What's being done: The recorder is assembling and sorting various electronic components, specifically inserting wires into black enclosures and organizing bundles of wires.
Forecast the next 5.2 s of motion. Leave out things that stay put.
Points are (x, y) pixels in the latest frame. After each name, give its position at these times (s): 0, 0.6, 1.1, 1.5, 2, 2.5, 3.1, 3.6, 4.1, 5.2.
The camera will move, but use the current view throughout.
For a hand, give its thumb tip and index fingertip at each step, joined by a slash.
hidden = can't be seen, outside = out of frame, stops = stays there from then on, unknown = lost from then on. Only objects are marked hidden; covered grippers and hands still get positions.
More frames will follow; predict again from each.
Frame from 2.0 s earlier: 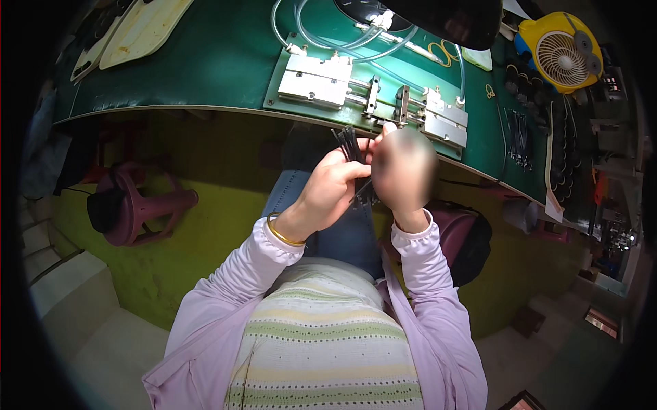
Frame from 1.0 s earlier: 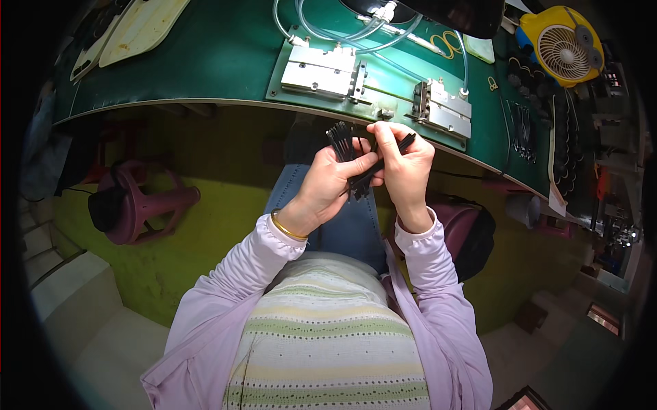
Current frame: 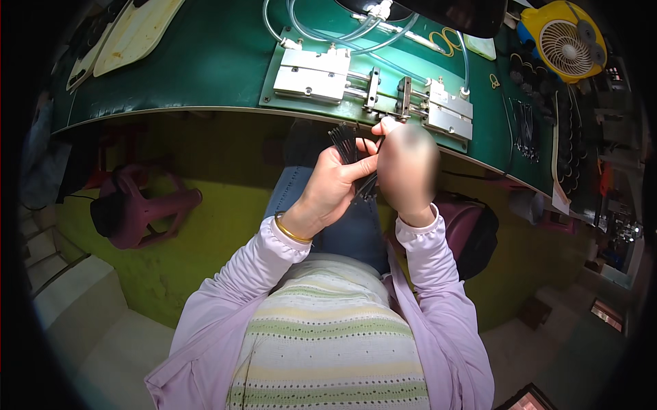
small bundle of black wires: (360, 163) (364, 162) (363, 163) (362, 168) (368, 164) (375, 162) (375, 163) (374, 163) (376, 163) (384, 155)
left hand: (379, 155)/(377, 153) (381, 149)/(379, 150) (379, 148)/(384, 144) (367, 155)/(372, 146) (373, 152)/(373, 146) (378, 153)/(378, 147) (379, 148)/(380, 145) (379, 150)/(376, 145) (384, 147)/(380, 146) (390, 142)/(388, 144)
right hand: (387, 122)/(375, 131) (389, 124)/(375, 131) (390, 122)/(376, 132) (375, 134)/(367, 138) (385, 125)/(375, 132) (389, 123)/(377, 132) (391, 120)/(379, 132) (389, 121)/(376, 128) (392, 119)/(379, 129) (397, 116)/(384, 128)

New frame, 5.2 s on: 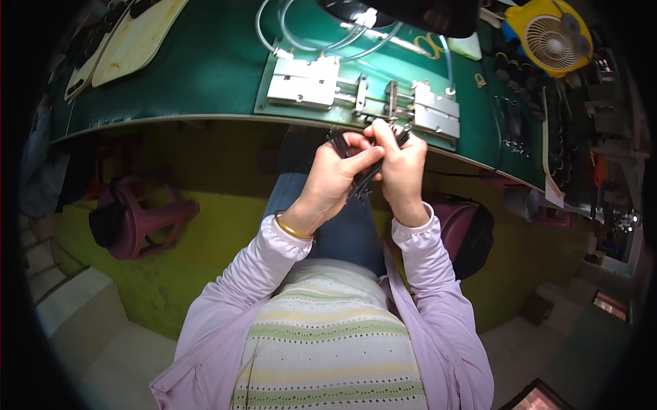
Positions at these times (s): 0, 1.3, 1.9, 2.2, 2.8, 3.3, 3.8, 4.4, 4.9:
small bundle of black wires: (368, 163) (343, 261) (334, 267) (349, 193) (356, 155) stops
left hand: (372, 150)/(370, 151) (352, 270)/(358, 273) (337, 267)/(345, 264) (351, 203)/(355, 196) (359, 164)/(362, 156) stops
right hand: (378, 124)/(366, 137) (340, 265)/(329, 264) (327, 247)/(324, 237) (350, 178)/(346, 181) (366, 133)/(355, 137) (368, 133)/(358, 142) (369, 130)/(358, 137) stops

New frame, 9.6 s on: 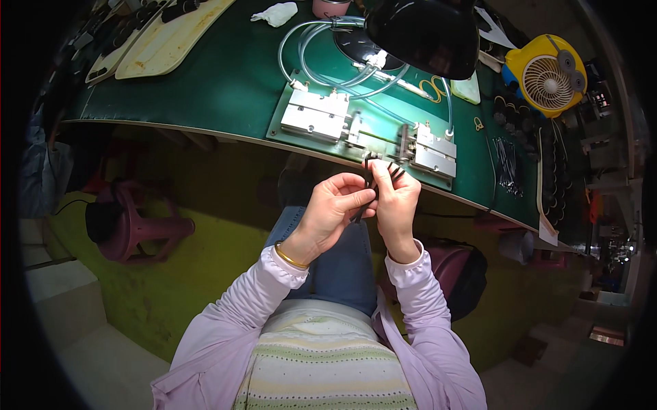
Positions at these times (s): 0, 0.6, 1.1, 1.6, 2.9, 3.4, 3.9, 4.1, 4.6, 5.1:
small bundle of black wires: (373, 186) (375, 186) (375, 187) (376, 186) (376, 190) (374, 179) (428, 215) (516, 186) hidden hidden
large bunch of black wires: (508, 167) (508, 167) (508, 167) (508, 167) (508, 167) (508, 167) (508, 167) (508, 167) (495, 158) (496, 211)
left hand: (368, 191)/(366, 184) (368, 188)/(367, 184) (367, 189)/(365, 186) (370, 188)/(370, 185) (375, 191)/(373, 189) (374, 183)/(374, 178) (387, 230)/(390, 224) (373, 240)/(375, 233) (402, 250)/(403, 245) (498, 214)/(501, 219)
right hand: (378, 162)/(368, 168) (379, 161)/(369, 170) (379, 162)/(368, 166) (382, 158)/(369, 167) (381, 161)/(368, 171) (381, 152)/(370, 161) (433, 203)/(423, 216) (525, 174)/(514, 177) (503, 151)/(512, 161) (490, 218)/(502, 214)

